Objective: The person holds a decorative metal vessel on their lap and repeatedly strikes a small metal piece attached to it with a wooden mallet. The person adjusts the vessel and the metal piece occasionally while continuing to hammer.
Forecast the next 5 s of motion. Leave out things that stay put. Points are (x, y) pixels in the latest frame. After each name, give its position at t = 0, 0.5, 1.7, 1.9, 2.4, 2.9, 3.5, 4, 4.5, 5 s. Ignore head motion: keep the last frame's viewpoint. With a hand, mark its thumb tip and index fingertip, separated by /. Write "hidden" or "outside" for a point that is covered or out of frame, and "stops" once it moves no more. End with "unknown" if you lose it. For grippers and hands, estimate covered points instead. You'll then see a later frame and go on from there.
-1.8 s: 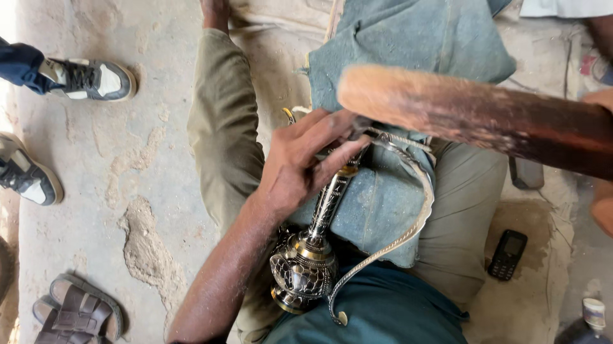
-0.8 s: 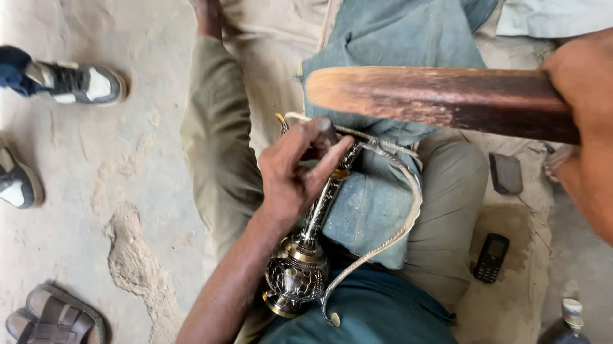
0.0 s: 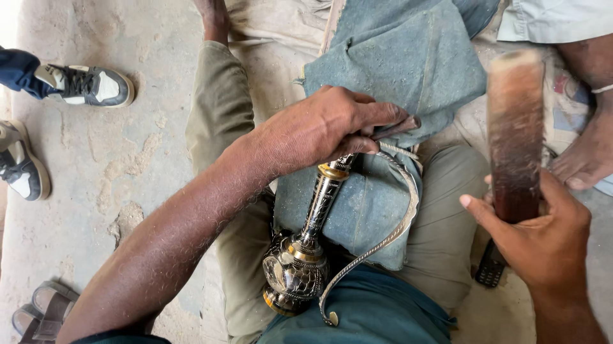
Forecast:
engraved metal ewer with curved handle: (308, 235) (308, 235) (308, 235) (308, 235) (308, 235) (308, 235) (308, 235) (308, 235) (314, 239) (289, 220)
wooden mallet stick: (515, 141) (485, 161) (481, 161) (507, 147) (488, 163) (531, 163) (492, 175) (571, 190) (471, 250) (463, 244)
small metal chisel punch: (395, 129) (397, 138) (389, 132) (389, 130) (391, 134) (390, 137) (392, 139) (392, 134) (328, 189) (289, 220)
left hand: (381, 152)/(414, 114) (377, 158)/(418, 125) (378, 151)/(404, 116) (378, 152)/(408, 116) (379, 152)/(408, 118) (382, 153)/(413, 116) (380, 155)/(411, 119) (375, 152)/(406, 117) (335, 203)/(339, 185) (292, 241)/(303, 246)
right hand: (479, 199)/(497, 190) (474, 206)/(494, 184) (477, 214)/(498, 198) (484, 216)/(510, 197) (483, 225)/(505, 213) (491, 226)/(513, 205) (482, 229)/(506, 218) (497, 223)/(514, 208) (462, 268)/(481, 245) (400, 268)/(401, 256)

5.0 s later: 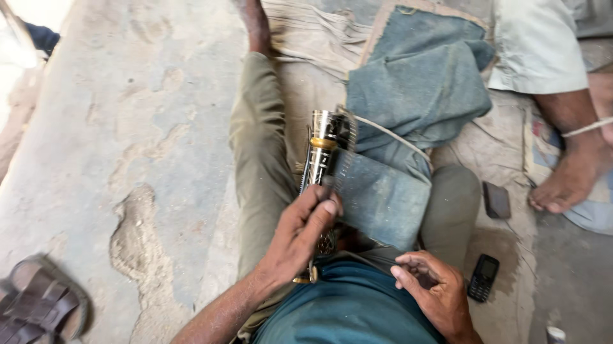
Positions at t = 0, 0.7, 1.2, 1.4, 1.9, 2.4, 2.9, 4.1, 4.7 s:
engraved metal ewer with curved handle: (316, 201) (317, 252) (337, 254) (351, 252) (351, 250) (345, 254) stops
wooden mallet stick: (452, 262) (443, 252) (484, 293) (499, 304) (495, 291) (560, 277) outside outside outside
small metal chisel punch: (328, 189) outside (343, 213) (352, 199) (346, 195) (428, 169) (422, 165) (436, 173) (435, 172)
left hand: (328, 206)/(334, 215) (292, 343)/(298, 331) (348, 222)/(357, 235) (349, 208)/(357, 221) (347, 209)/(358, 217) (429, 193)/(439, 179) (426, 189)/(434, 172) (426, 199)/(441, 163) (426, 197)/(441, 161)
right hand: (398, 271)/(400, 262) (429, 253)/(444, 232) (473, 285)/(483, 265) (484, 296)/(497, 278) (471, 289)/(487, 271) (521, 295)/(540, 266) (604, 272)/outside outside outside

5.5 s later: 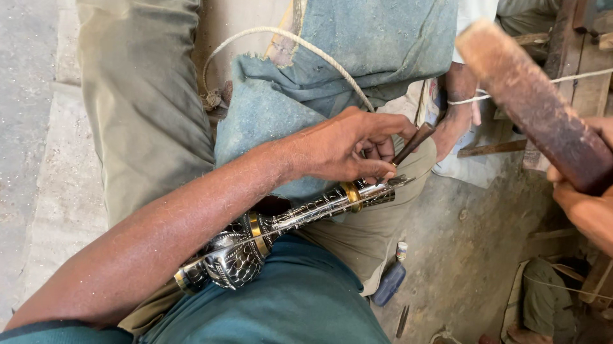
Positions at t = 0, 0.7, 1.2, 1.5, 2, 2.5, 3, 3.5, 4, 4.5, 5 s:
wooden mallet stick: (536, 107) (519, 149) (517, 142) (554, 108) (586, 113) (515, 140) (523, 112) (579, 119) (539, 106) (510, 128) (539, 111)
small metal chisel punch: (411, 146) (417, 147) (418, 142) (415, 140) (415, 139) (416, 139) (407, 137) (408, 136) (409, 136) (407, 138) (392, 135)
left hand: (396, 175)/(418, 141) (399, 173)/(424, 134) (399, 169)/(424, 132) (399, 167)/(426, 129) (399, 167)/(422, 130) (398, 166)/(423, 128) (396, 165)/(418, 126) (395, 165)/(415, 125) (393, 167)/(413, 130) (395, 166)/(408, 132) (390, 163)/(393, 137)
right hand: (559, 179)/(552, 153) (541, 196)/(549, 185) (548, 184)/(549, 168) (561, 199)/(556, 183) (549, 187)/(550, 178) (549, 187)/(547, 170) (550, 191)/(552, 174) (547, 181)/(550, 168) (549, 174)/(554, 166) (550, 170)/(554, 166) (554, 160)/(557, 161)

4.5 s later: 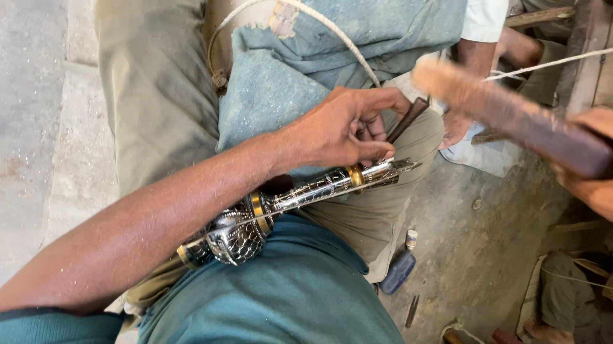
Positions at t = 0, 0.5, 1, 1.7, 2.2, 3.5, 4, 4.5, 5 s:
engraved metal ewer with curved handle: (281, 204) (281, 204) (281, 204) (281, 204) (305, 227) (285, 167) (281, 167) (250, 173) (479, 263)
wooden mallet stick: (517, 117) (547, 100) (578, 83) (499, 136) (488, 231) (402, 140) (395, 144) (380, 151) (446, 201)
small metal chisel punch: (406, 121) (391, 119) (403, 130) (342, 64) (304, 211) (319, 92) outside (105, 88) outside
left hand: (394, 150)/(408, 116) (388, 147)/(392, 121) (394, 161)/(416, 123) (344, 95)/(349, 87) (288, 228)/(284, 231) (317, 110)/(323, 84) (303, 32)/outside (156, 155)/(164, 124) outside/(600, 250)
right hand: (558, 160)/(562, 156) (563, 150)/(566, 151) (570, 143)/(568, 147) (463, 183)/(475, 165) (404, 217)/(428, 215) (368, 174)/(369, 160) (361, 177)/(364, 163) (344, 191)/(348, 179) (383, 216)/(398, 204)

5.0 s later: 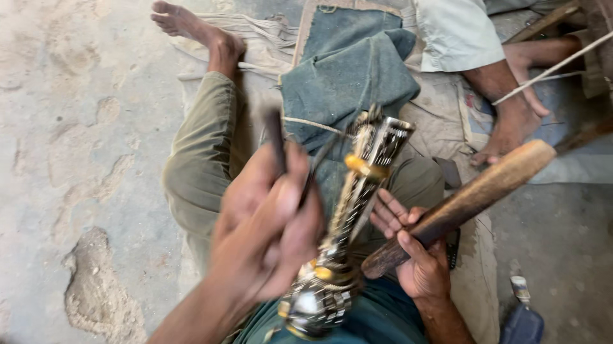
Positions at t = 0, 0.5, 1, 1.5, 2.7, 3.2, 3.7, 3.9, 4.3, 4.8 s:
engraved metal ewer with curved handle: (340, 234) (395, 238) (375, 229) stops
wooden mallet stick: (460, 208) (451, 201) (466, 211) (518, 204) (522, 173) (512, 164) (489, 177) (523, 158) (531, 150) (573, 186)
small metal chisel punch: (277, 143) (338, 175) (259, 162) (387, 136) (388, 142) (388, 136) (391, 132) (395, 129) stops
left hand: (296, 203)/(322, 196) (346, 191)/(348, 184) (275, 158)/(276, 146) (369, 152)/(390, 124) (377, 158)/(384, 137) (377, 155)/(376, 134) (378, 151)/(379, 132) (381, 150)/(387, 128) (381, 148)/(387, 126) (378, 145)/(389, 122)
right hand: (398, 237)/(409, 223) (419, 232)/(426, 210) (427, 243)/(439, 233) (462, 262)/(477, 230) (489, 231)/(507, 215) (488, 227)/(504, 210) (494, 226)/(509, 216) (495, 222)/(510, 203) (494, 216)/(511, 204) (505, 207)/(525, 217)

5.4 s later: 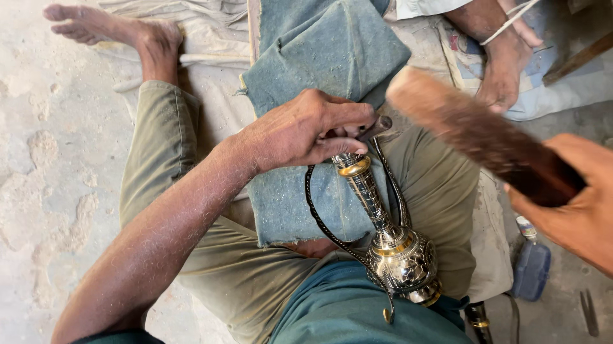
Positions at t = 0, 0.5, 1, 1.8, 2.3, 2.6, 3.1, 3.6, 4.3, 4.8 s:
wooden mallet stick: (488, 139) (490, 153) (589, 129) (596, 188) (595, 131) (487, 150) (553, 160) (500, 130) (486, 112) (503, 112)
small metal chisel punch: (374, 130) (377, 134) (379, 137) (380, 135) (374, 136) (362, 132) (358, 102) (363, 119) (361, 118) (365, 124)
left hand: (368, 154)/(372, 124) (367, 156)/(365, 130) (367, 161)/(365, 133) (367, 157)/(376, 127) (368, 159)/(376, 125) (362, 146)/(369, 126) (356, 130)/(352, 101) (356, 144)/(359, 111) (354, 145)/(356, 116) (356, 150)/(361, 119)
right hand: (515, 190)/(526, 179) (515, 193)/(532, 181) (516, 194)/(534, 188) (521, 198)/(539, 203) (563, 202)/(550, 191) (502, 206)/(528, 194) (499, 208)/(518, 159) (527, 182)/(539, 154) (525, 171)/(530, 130) (533, 165)/(533, 139)

